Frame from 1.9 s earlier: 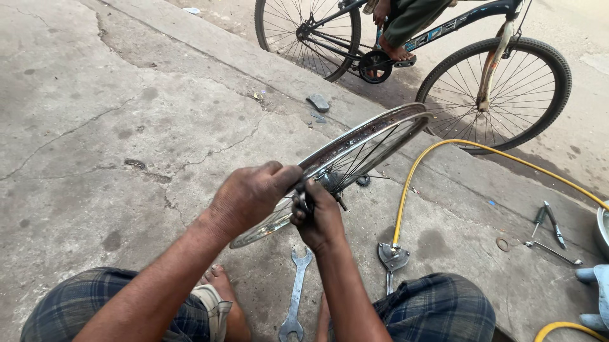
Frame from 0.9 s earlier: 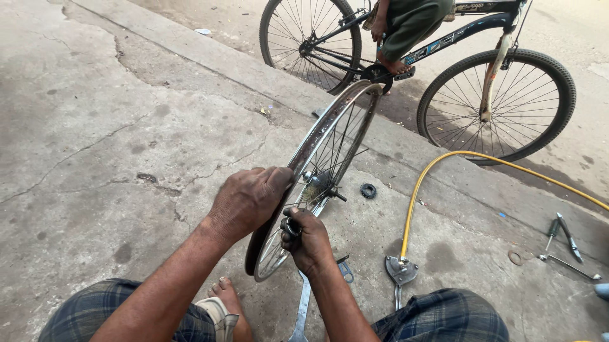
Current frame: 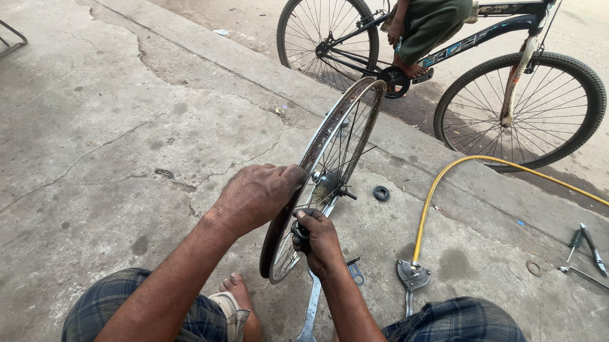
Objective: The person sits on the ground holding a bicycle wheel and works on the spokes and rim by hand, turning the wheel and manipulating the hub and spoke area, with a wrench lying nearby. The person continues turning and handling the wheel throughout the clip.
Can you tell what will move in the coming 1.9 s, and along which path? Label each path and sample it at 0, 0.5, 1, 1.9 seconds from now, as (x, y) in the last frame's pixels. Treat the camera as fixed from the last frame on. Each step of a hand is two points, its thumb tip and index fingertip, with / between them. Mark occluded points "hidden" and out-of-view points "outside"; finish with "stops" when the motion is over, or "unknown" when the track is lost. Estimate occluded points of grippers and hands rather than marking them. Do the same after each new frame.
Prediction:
tireless spoked bicycle wheel: (325, 180) (325, 181) (327, 184) (331, 202)
left hand: (291, 184)/(293, 176) (291, 188)/(295, 178) (292, 192)/(297, 180) (292, 207)/(293, 201)
right hand: (300, 212)/(299, 215) (299, 214)/(296, 216) (299, 217)/(297, 219) (317, 239)/(313, 237)

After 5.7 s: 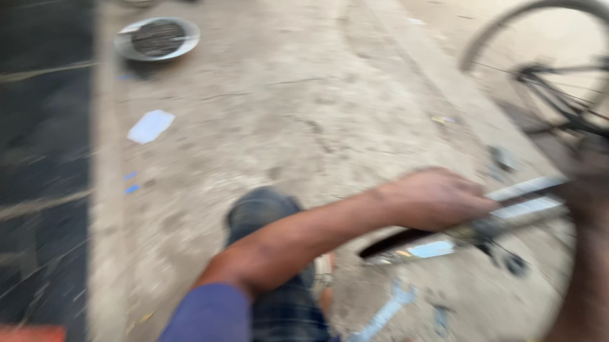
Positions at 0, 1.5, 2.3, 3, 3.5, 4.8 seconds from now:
tireless spoked bicycle wheel: (485, 226) (580, 284) (597, 308) (587, 301) (567, 287) (539, 279)
left hand: (469, 215)/(483, 212) (510, 265)/(522, 261) (527, 291)/(535, 282) (520, 284)/(533, 278) (500, 273)/(513, 266) (486, 265)/(495, 259)

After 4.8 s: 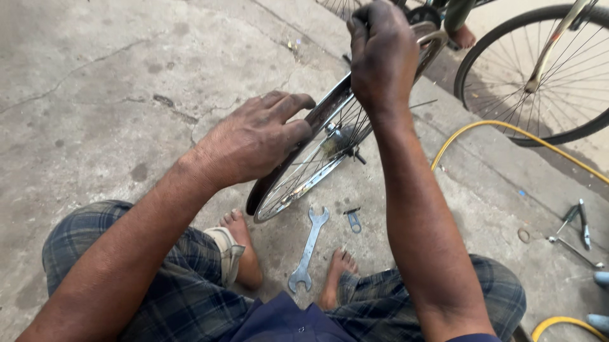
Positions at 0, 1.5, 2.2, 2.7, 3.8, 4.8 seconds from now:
tireless spoked bicycle wheel: (338, 133) (344, 134) (335, 137) (345, 117) stops
round metal spoke key: hidden hidden (360, 67) (279, 209) (284, 183) (278, 193)
left hand: (295, 144)/(300, 133) (302, 145)/(307, 136) (324, 114)/(319, 109) (328, 106)/(327, 96) (329, 107)/(329, 98) (338, 111)/(337, 104)
right hand: (352, 21)/(362, 21) (355, 33)/(361, 36) (364, 45)/(365, 37) (285, 214)/(272, 205) (286, 177)/(275, 172) (269, 183)/(272, 182)

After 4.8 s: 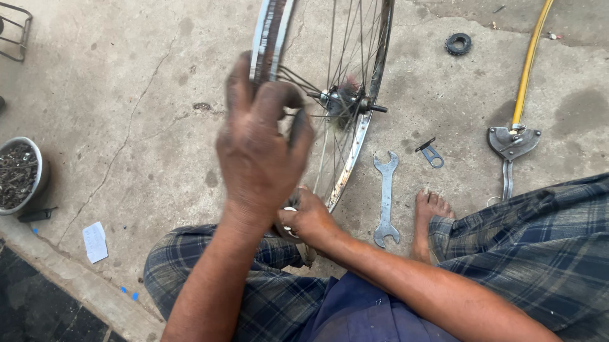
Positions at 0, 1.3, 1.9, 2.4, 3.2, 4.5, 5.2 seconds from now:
tireless spoked bicycle wheel: (328, 95) (331, 107) (340, 116) (335, 115) (333, 124) (319, 125) (313, 135)
round metal spoke key: (288, 217) (291, 227) (296, 234) (290, 230) (287, 233) (289, 260) (285, 268)
left hand: (299, 102)/(289, 95) (286, 109)/(272, 99) (303, 118)/(290, 109) (293, 113)/(282, 105) (297, 127)/(284, 118) (284, 152)/(262, 131) (275, 153)/(251, 133)
right hand: (270, 212)/(280, 203) (294, 226)/(278, 208) (302, 230)/(284, 207) (292, 225)/(280, 207) (293, 228)/(280, 211) (280, 244)/(277, 242) (278, 252)/(274, 249)

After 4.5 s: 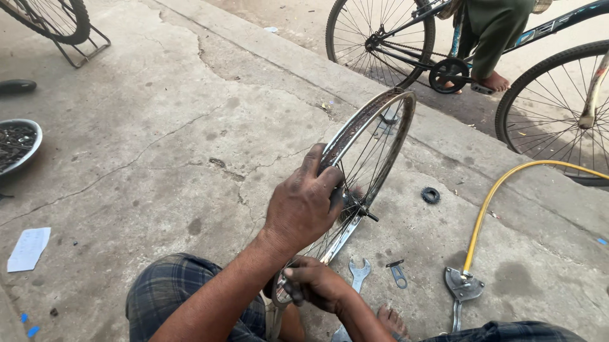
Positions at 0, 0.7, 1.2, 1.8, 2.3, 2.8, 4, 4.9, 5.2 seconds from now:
tireless spoked bicycle wheel: (350, 190) (345, 195) (342, 194) (342, 196) (344, 202) (346, 204) (350, 218) (373, 230) (373, 229)
round metal spoke key: (285, 285) (280, 289) (283, 294) (284, 292) (290, 299) (298, 286) (332, 273) stops
left hand: (339, 192)/(334, 177) (333, 191)/(327, 177) (330, 193)/(323, 179) (330, 194)/(324, 180) (335, 198)/(326, 185) (346, 202)/(331, 192) (300, 205)/(305, 202) (331, 268)/(331, 256) (329, 263)/(330, 253)
right hand: (284, 268)/(278, 269) (282, 272)/(275, 273) (281, 275)/(278, 281) (279, 274)/(273, 275) (279, 282)/(277, 291) (296, 273)/(293, 273) (327, 252)/(322, 254) (332, 255)/(332, 263) (333, 255)/(328, 262)

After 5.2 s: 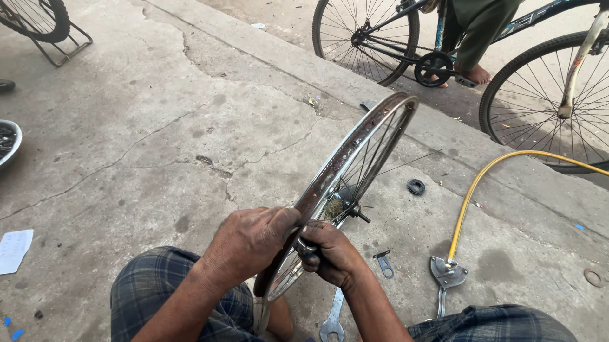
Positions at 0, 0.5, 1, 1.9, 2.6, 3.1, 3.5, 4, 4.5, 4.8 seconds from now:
tireless spoked bicycle wheel: (339, 197) (349, 187) (341, 182) (343, 186) (342, 189) (346, 189) (341, 196) (337, 203) stops
round metal spoke key: (305, 246) (314, 242) (310, 233) (311, 236) (297, 244) (304, 248) (297, 252) stops
left hand: (293, 229)/(293, 219) (291, 253)/(293, 236) (285, 241)/(288, 230) (291, 241)/(289, 232) unknown
right hand: (302, 226)/(298, 234) (311, 220)/(299, 220) (309, 215)/(298, 214) (310, 218)/(300, 218) (299, 225)/(292, 229) (308, 230)/(300, 230) (300, 230)/(291, 229) (297, 231)/(288, 234) stops

